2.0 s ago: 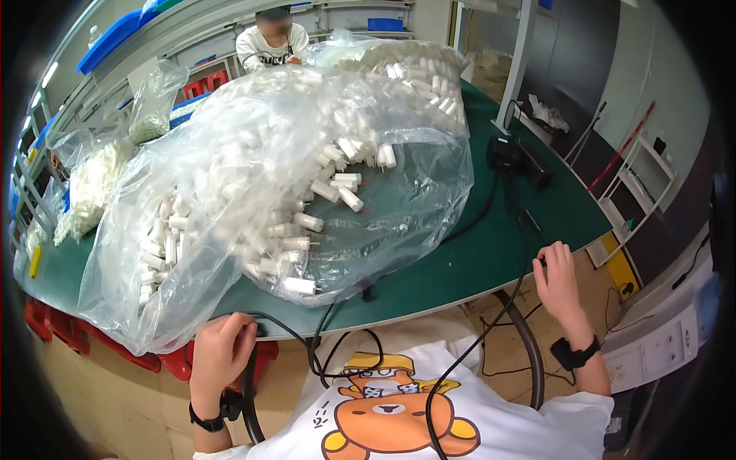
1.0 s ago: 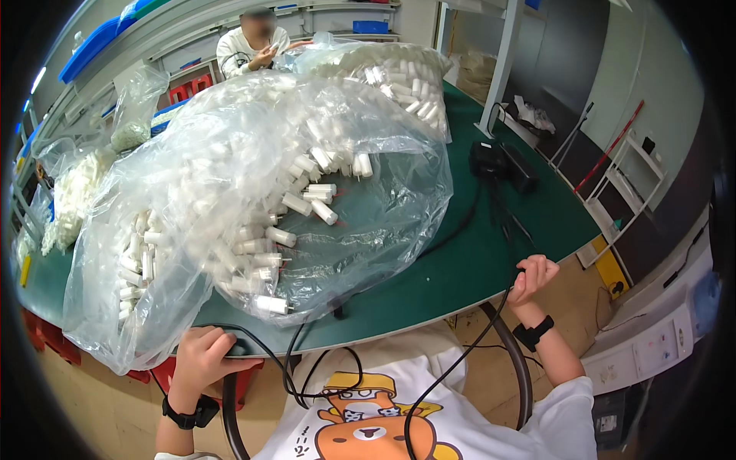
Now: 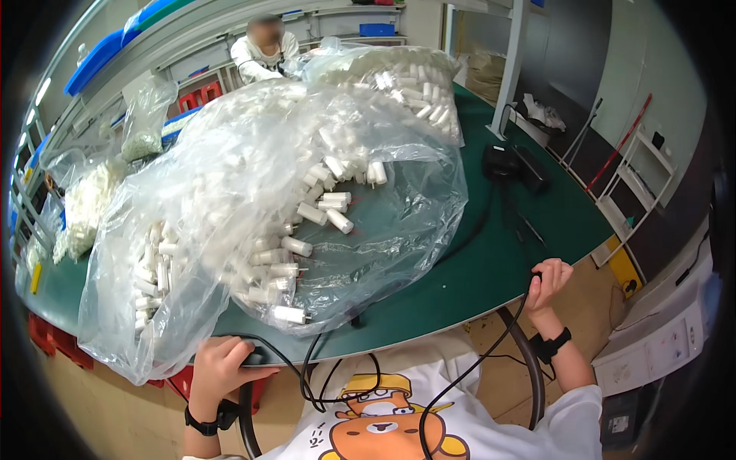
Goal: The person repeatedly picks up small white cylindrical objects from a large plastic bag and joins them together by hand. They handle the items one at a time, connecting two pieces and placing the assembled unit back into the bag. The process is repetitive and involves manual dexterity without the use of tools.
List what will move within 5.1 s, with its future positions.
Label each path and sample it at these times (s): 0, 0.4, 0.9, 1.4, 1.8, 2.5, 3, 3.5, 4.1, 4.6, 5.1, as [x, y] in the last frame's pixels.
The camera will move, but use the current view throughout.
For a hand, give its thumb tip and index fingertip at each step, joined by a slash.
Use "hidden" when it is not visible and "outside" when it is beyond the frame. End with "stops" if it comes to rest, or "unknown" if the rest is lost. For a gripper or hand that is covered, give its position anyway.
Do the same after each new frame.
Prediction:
white cylinder with metal pin: [339, 221] [339, 221] [339, 221] [362, 217] [358, 212] [378, 199] [393, 200] [403, 196] [380, 194] [380, 197] [374, 193]
white cylinder with metal pin: [312, 214] [312, 214] [312, 214] [314, 225] [315, 234] [324, 221] [323, 195] [314, 200] [325, 200] [329, 197] [333, 195]
left hand: [274, 367]/[244, 357] [270, 371]/[247, 355] [312, 319]/[293, 308] [308, 226]/[320, 212] [300, 234]/[319, 226] [318, 228]/[317, 213] [333, 205]/[340, 203] [316, 179]/[338, 186] [335, 195]/[337, 194] [328, 199]/[352, 187] [341, 195]/[349, 188]
right hand: [534, 277]/[537, 271] [541, 281]/[543, 274] [373, 240]/[388, 226] [368, 227]/[371, 210] [364, 204]/[359, 205] [370, 204]/[363, 205] [380, 185]/[404, 206] [387, 181]/[379, 198] [389, 184]/[367, 196] [391, 189]/[366, 201] [380, 177]/[364, 187]

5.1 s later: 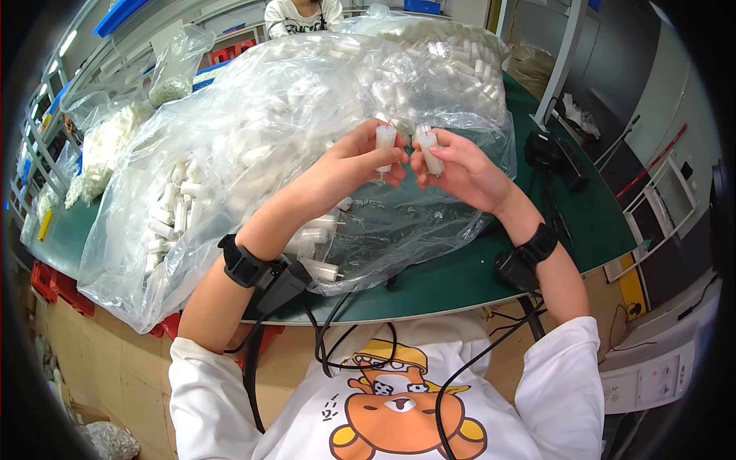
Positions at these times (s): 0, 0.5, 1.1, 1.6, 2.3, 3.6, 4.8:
white cylinder with metal pin: [430, 153] [442, 157] [446, 154] [435, 156] [470, 143] hidden hidden
white cylinder with metal pin: [385, 148] [370, 159] [401, 163] [396, 166] [423, 143] hidden hidden
left hand: [396, 149]/[404, 144] [386, 143]/[383, 154] [396, 145]/[423, 158] [391, 133]/[427, 154] [397, 129]/[426, 160] [370, 197]/[376, 175] [380, 186]/[370, 148]
right hand: [437, 139]/[418, 146] [447, 137]/[433, 164] [456, 128]/[435, 153] [442, 129]/[408, 149] [432, 145]/[431, 123] [416, 151]/[424, 137] [447, 178]/[443, 137]

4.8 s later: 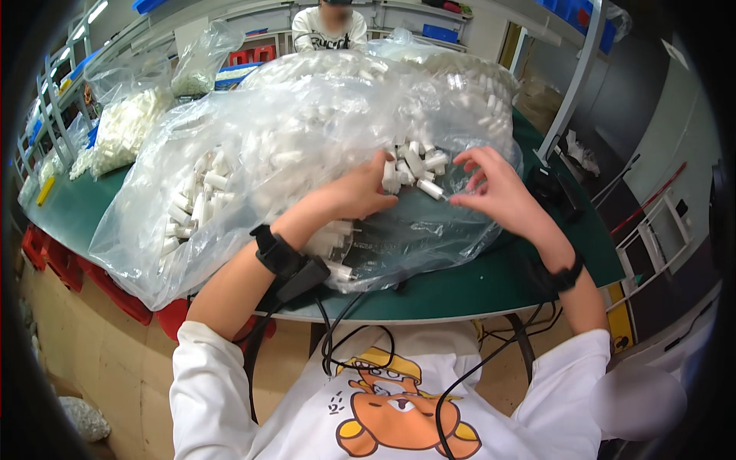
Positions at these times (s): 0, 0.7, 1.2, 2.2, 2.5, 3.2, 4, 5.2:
clear plastic tube: hidden [453, 173] [443, 66] hidden hidden hidden hidden hidden
left hand: [396, 201]/[389, 166] [438, 187]/[445, 169] [407, 163]/[414, 150] [391, 221]/[397, 211] stops
right hand: [457, 200]/[458, 163] [483, 195]/[494, 163] [469, 80]/[472, 71] [354, 41]/[359, 37] [360, 48]/[359, 34] [344, 60]/[349, 54] stops

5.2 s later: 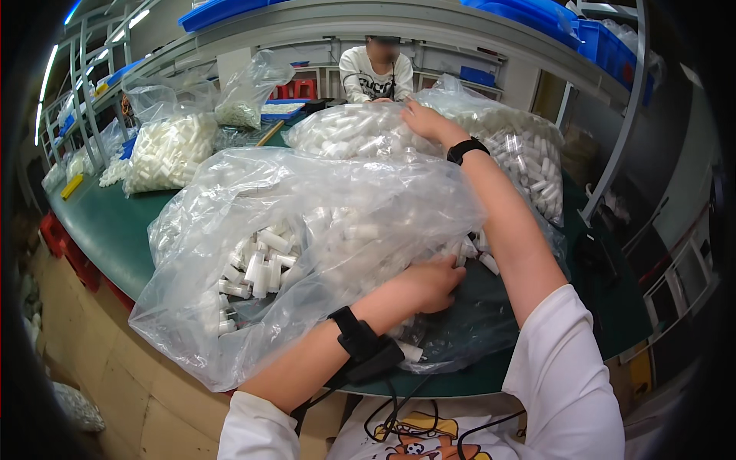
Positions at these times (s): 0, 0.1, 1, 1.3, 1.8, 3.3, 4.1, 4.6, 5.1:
clear plastic tube: hidden hidden [415, 57] [417, 57] [416, 58] [439, 74] [441, 76] hidden hidden
right hand: [400, 112]/[407, 102] [400, 113]/[408, 102] [399, 98]/[414, 63] [402, 99]/[417, 64] [401, 101]/[418, 65] [415, 102]/[434, 77] [421, 106]/[439, 82] [426, 105]/[435, 88] [541, 181]/[541, 181]

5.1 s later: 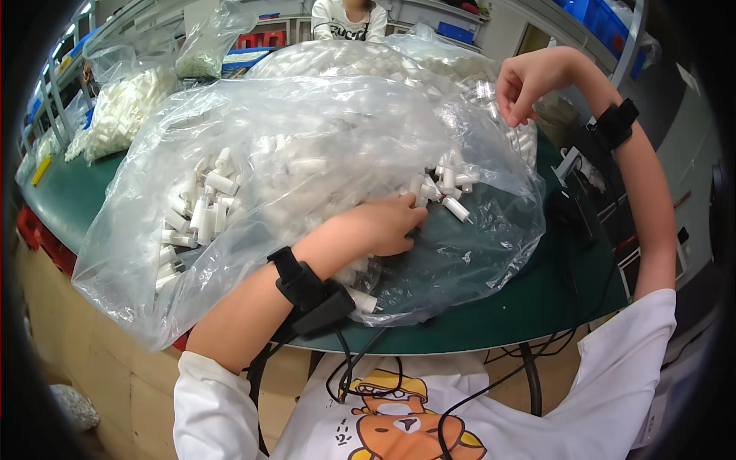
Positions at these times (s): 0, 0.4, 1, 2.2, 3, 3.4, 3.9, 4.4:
left hand: [408, 241]/[417, 226] [407, 242]/[414, 225] [408, 242]/[417, 225] [409, 248]/[420, 225] [405, 257]/[420, 231] [410, 255]/[424, 231] [399, 242]/[410, 226] [402, 223]/[422, 187]
right hand: [515, 122]/[515, 122] [469, 44]/[457, 42] outside [385, 40]/[390, 25] [376, 47]/[380, 30] [381, 42]/[382, 22] [471, 94]/[482, 104] [451, 210]/[460, 195]

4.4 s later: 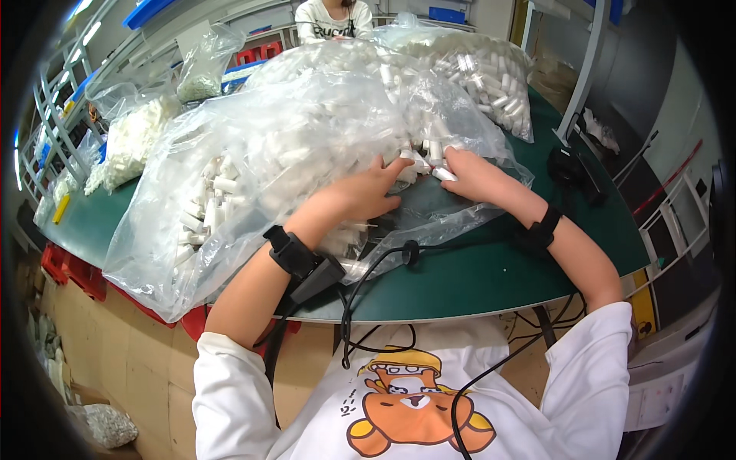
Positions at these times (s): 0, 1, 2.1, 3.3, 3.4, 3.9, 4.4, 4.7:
white cylinder with metal pin: [445, 175] [470, 164] [464, 169] [473, 173] [475, 174] [467, 160] [459, 152] [459, 153]
white cylinder with metal pin: hidden [421, 177] [401, 176] [405, 171] [415, 165] [407, 155] [411, 153] [400, 162]
left hand: [394, 199]/[409, 163] [422, 171]/[436, 165] [418, 162]/[428, 155] [419, 167]/[425, 162] [417, 168]/[425, 160] [396, 119]/[423, 141] [400, 125]/[428, 137] [414, 133]/[433, 144]
right hand: [444, 182]/[451, 166] [470, 169]/[457, 167] [452, 156]/[470, 178] [458, 157]/[453, 170] [460, 159]/[446, 168] [473, 140]/[458, 150] [469, 148]/[432, 141] [467, 152]/[438, 137]

